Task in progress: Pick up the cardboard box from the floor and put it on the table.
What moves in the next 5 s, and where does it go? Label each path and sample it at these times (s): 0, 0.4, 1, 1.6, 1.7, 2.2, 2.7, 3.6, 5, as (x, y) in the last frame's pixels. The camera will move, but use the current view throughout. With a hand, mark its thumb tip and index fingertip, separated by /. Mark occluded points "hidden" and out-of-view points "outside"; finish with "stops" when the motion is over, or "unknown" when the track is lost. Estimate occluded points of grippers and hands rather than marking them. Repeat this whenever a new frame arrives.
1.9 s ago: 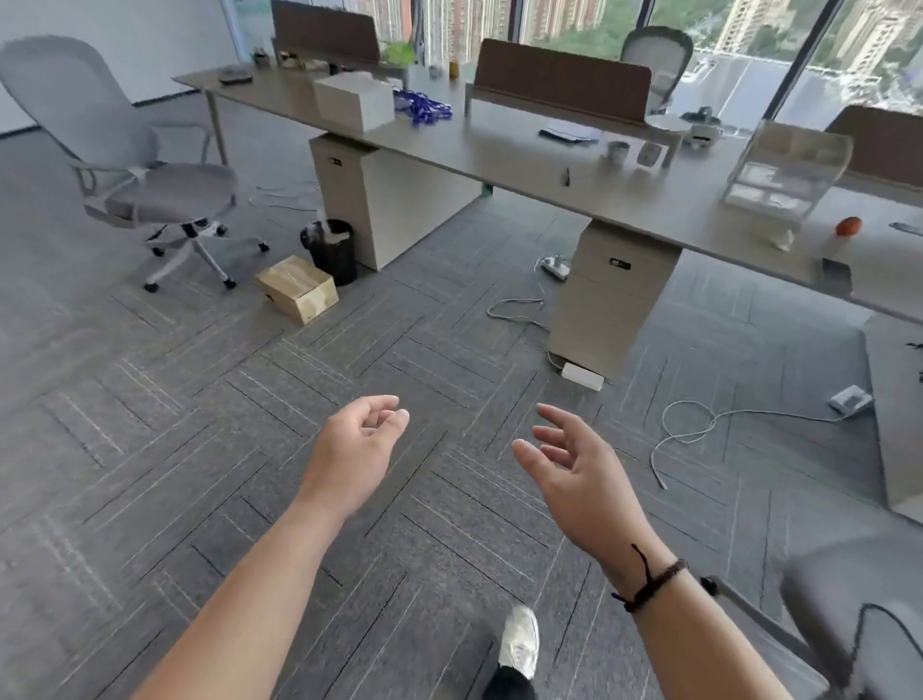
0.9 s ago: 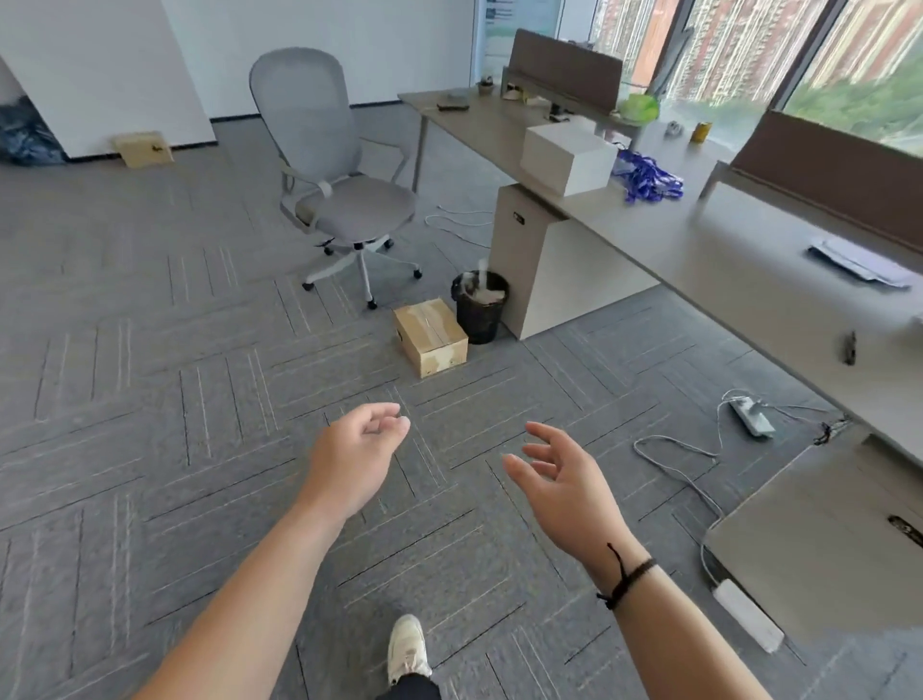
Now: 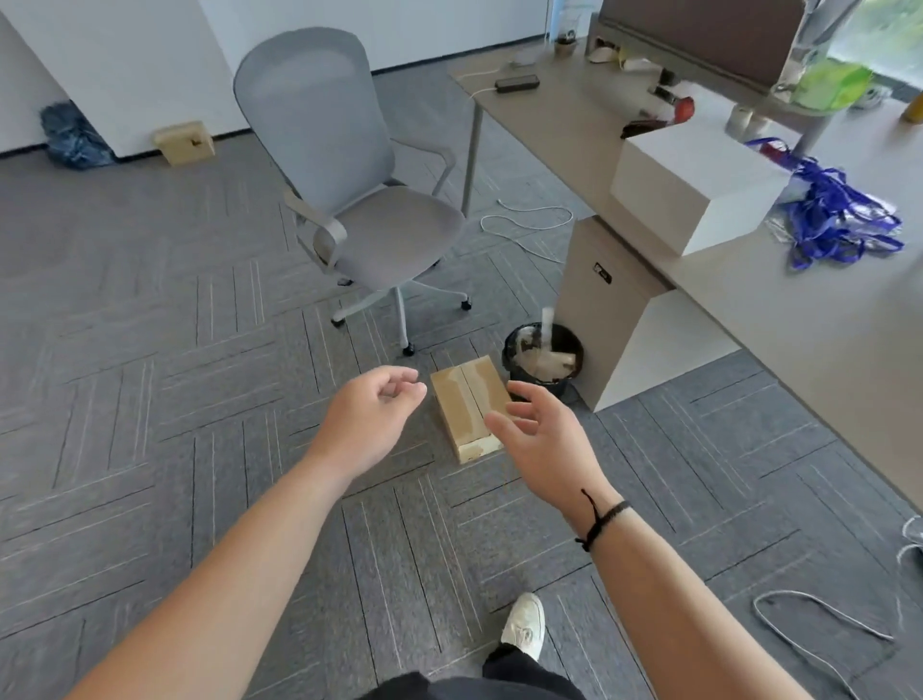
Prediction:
brown cardboard box: (470, 408) (470, 408) (470, 408) (470, 408) (474, 410) (472, 413) (478, 385) (562, 283) outside
left hand: (419, 381)/(422, 372) (456, 281)/(457, 281) (483, 280)/(484, 285) (471, 362)/(469, 364) (469, 364)/(467, 368) (471, 368)/(462, 369) (468, 331)/(459, 333) (544, 192)/(532, 186) outside
right hand: (489, 409)/(507, 378) (509, 314)/(526, 304) (511, 324)/(529, 340) (489, 407)/(501, 423) (490, 413)/(502, 430) (486, 407)/(487, 408) (508, 378)/(505, 386) (592, 261)/(592, 268) outside

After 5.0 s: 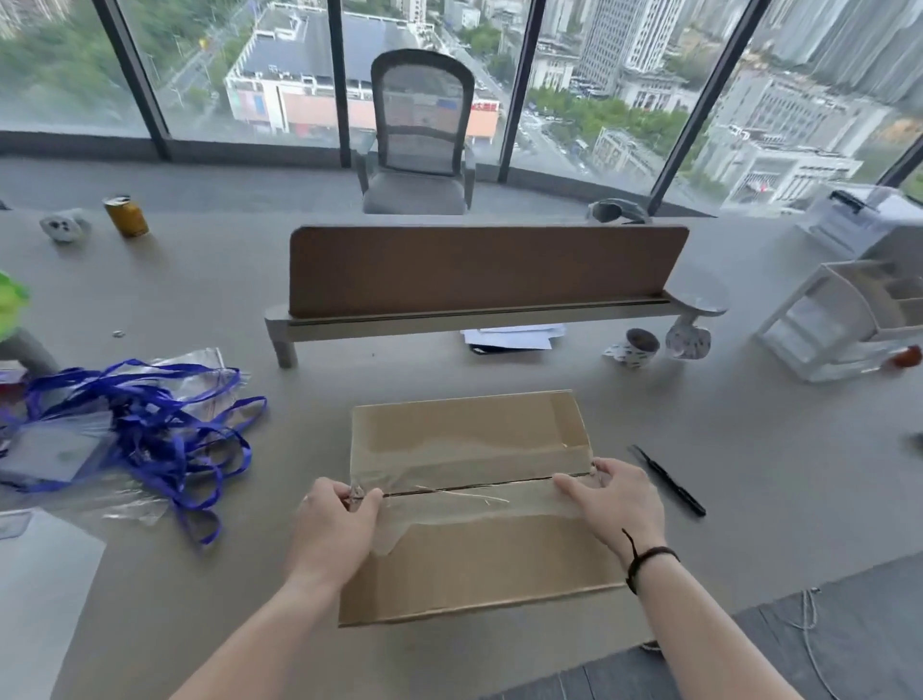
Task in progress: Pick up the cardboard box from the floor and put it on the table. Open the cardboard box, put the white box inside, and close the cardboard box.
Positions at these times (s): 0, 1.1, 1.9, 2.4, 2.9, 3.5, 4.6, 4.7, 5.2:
brown cardboard box: (476, 505) (503, 478) (511, 525) (503, 515) (496, 481) (490, 479) stops
left hand: (372, 486)/(350, 501) (420, 497)/(418, 499) (410, 531)/(411, 540) (425, 485)/(400, 463) (416, 405)/(409, 364) (468, 417)/(431, 373) (403, 474)/(400, 419) (438, 492)/(423, 430) (436, 500)/(423, 432)
right hand: (556, 474)/(582, 461) (598, 461)/(601, 461) (620, 522)/(621, 480) (582, 481)/(587, 431) (546, 410)/(553, 364) (505, 457)/(505, 409) (623, 434)/(622, 401) (609, 442)/(610, 411) (612, 470)/(594, 418)

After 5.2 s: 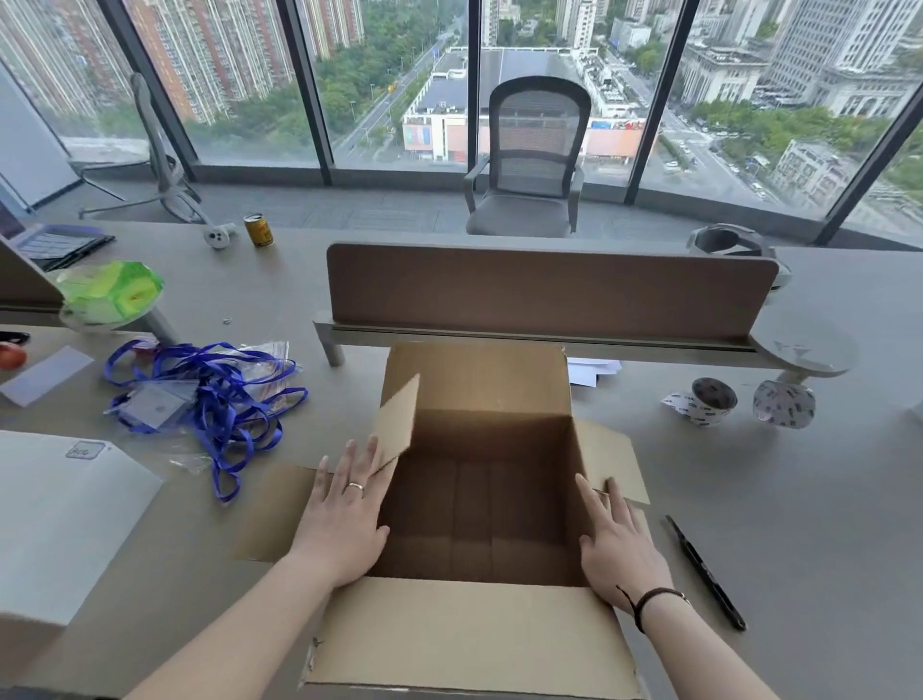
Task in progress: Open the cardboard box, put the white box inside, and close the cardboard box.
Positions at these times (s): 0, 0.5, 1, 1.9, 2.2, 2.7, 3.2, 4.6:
brown cardboard box: (476, 512) (486, 511) (491, 509) (437, 458) stops
white box: (61, 517) (61, 517) (61, 517) (61, 517) (46, 522) (70, 527) (82, 534) (463, 431)
left hand: (386, 516)/(380, 446) (377, 524)/(356, 477) (364, 532)/(349, 481) outside/(7, 463) outside outside outside (388, 389)/(320, 420)
right hand: (591, 536)/(583, 471) (600, 545)/(592, 478) (523, 515)/(540, 456) (69, 494)/(147, 432) (7, 505)/outside (20, 502)/(51, 518) (43, 496)/(69, 502) (499, 422)/(529, 419)

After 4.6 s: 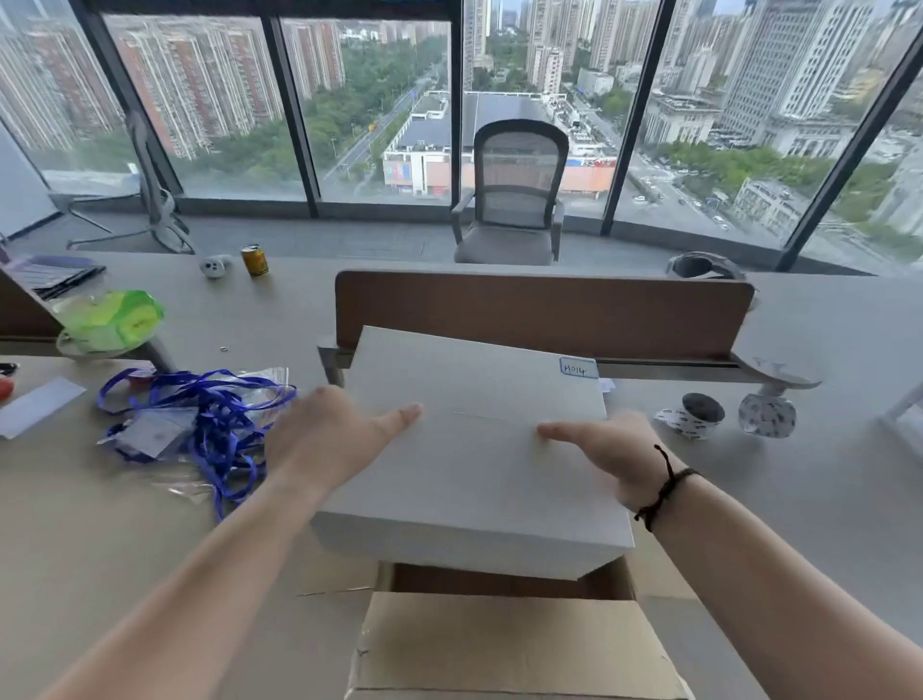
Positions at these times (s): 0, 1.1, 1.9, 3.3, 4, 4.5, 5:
brown cardboard box: (505, 621) (505, 621) (523, 526) (491, 529) (506, 540) (507, 534) (500, 505)
white box: (476, 447) (518, 511) (499, 499) stops
left hand: (419, 402)/(351, 434) (471, 535)/(441, 508) (476, 531)/(444, 482) (404, 447)/(429, 457) (436, 527)/(450, 482) (385, 624)/(391, 545) (405, 543)/(390, 546)
right hand: (525, 430)/(547, 430) (607, 491)/(606, 497) (567, 462)/(560, 467) (521, 523)/(526, 479) (528, 518)/(529, 485) (640, 640)/(619, 552) (596, 537)/(631, 496)

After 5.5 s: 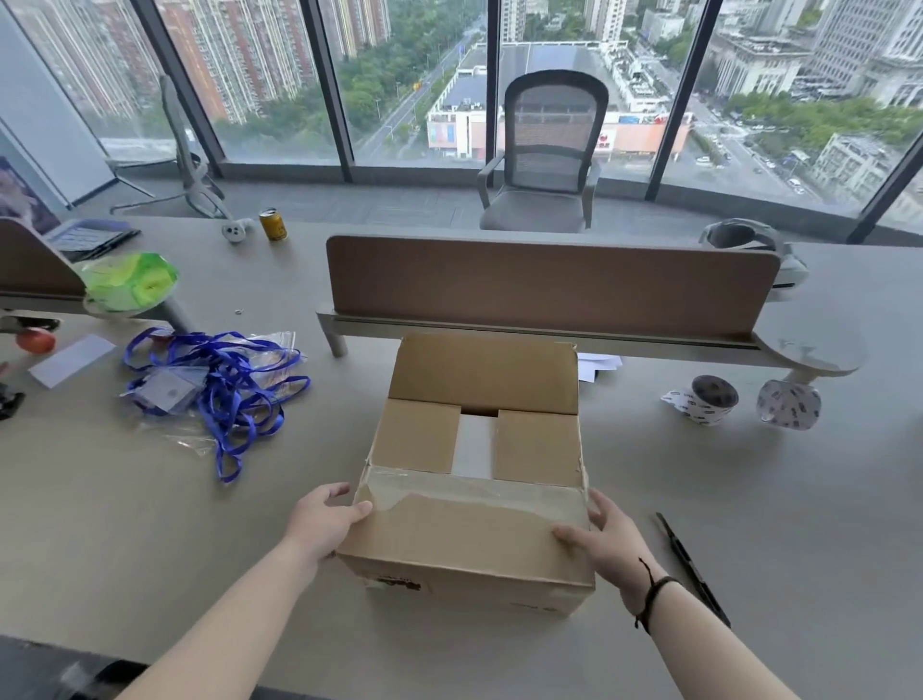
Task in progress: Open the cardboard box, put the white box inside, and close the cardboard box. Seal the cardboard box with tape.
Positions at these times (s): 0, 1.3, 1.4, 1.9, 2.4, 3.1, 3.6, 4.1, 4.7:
brown cardboard box: (476, 473) (500, 542) (499, 541) (459, 539) (393, 500) stops
tape roll with printed white core: (789, 404) (789, 404) (789, 404) (789, 404) (789, 404) (779, 406) (775, 431) (815, 409) (853, 406)
left hand: (370, 508)/(351, 488) (406, 447)/(403, 409) (406, 446)/(403, 410) (525, 460)/(513, 426) (663, 427)/(625, 396) (813, 380)/(778, 370) (814, 390)/(806, 387) (850, 370)/(868, 371) (890, 338)/(887, 338)
right hand: (557, 537)/(568, 496) (550, 462)/(567, 425) (551, 463)/(567, 424) (550, 466)/(566, 426) (687, 442)/(683, 429) (816, 400)/(812, 388) (827, 409)/(818, 401) (857, 361)/(843, 356) (888, 355)/(895, 349)

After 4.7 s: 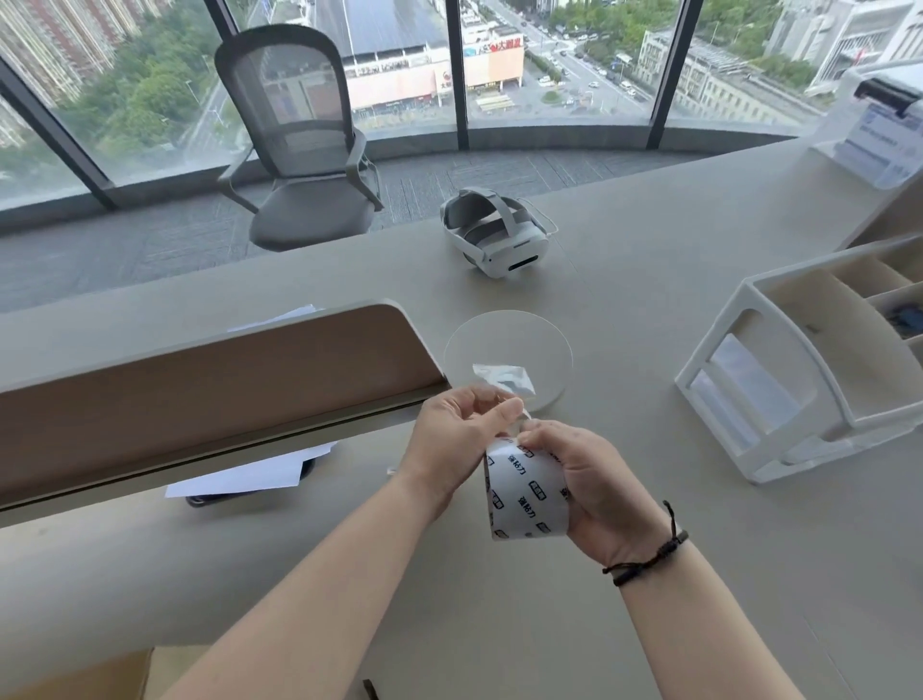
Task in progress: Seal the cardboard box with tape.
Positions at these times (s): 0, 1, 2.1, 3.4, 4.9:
tape roll with printed white core: (526, 491) outside outside outside outside
left hand: (524, 406)/(520, 407) outside outside outside outside
right hand: (514, 444)/(510, 445) outside outside outside outside

